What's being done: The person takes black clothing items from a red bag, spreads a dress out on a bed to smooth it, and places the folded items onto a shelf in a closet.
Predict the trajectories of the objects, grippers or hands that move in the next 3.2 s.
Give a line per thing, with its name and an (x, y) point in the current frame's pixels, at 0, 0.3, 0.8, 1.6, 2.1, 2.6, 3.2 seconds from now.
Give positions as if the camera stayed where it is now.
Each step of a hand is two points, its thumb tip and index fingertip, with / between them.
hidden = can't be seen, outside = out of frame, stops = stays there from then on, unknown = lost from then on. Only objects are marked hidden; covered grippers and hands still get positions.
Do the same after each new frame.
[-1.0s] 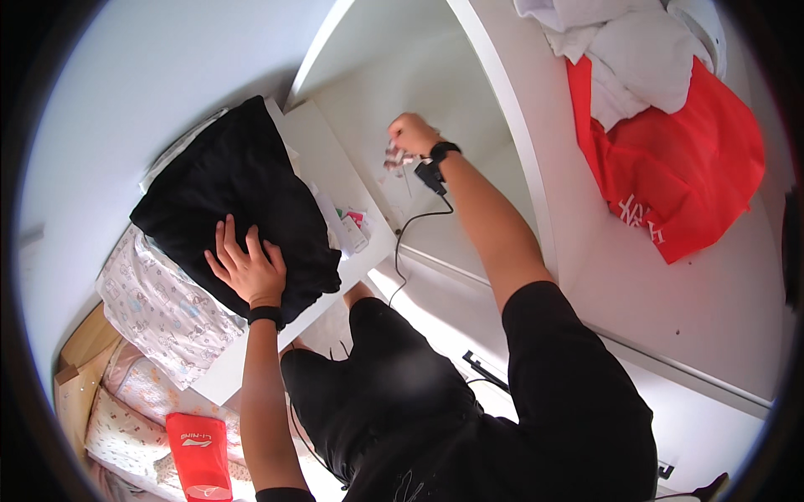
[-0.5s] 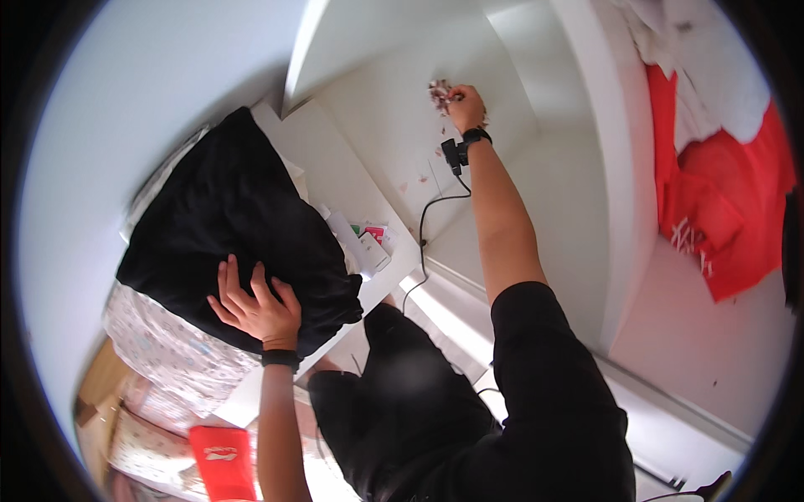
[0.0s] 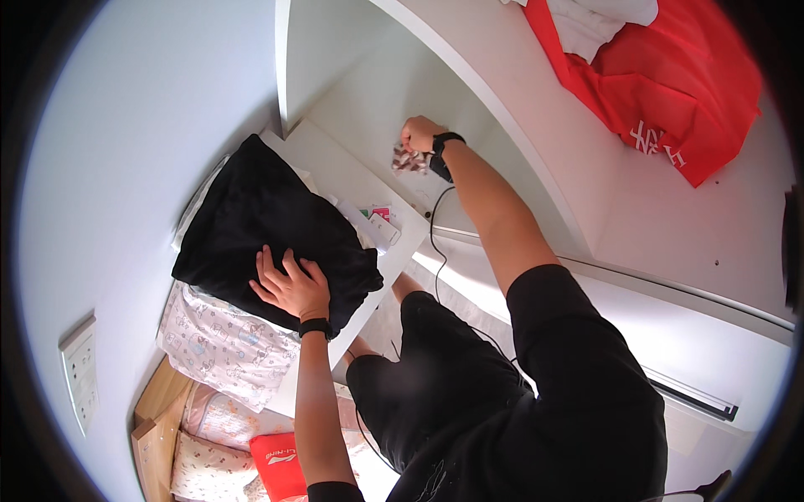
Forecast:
brown and white checkered cloth: (408, 158) (437, 142) (414, 164) (401, 180) (442, 173) (431, 146) (404, 183)
right hand: (416, 142)/(410, 147) (441, 138)/(443, 140) (421, 156)/(424, 157) (404, 181)/(407, 177) (418, 198)/(433, 168) (437, 162)/(436, 154) (418, 185)/(417, 190)

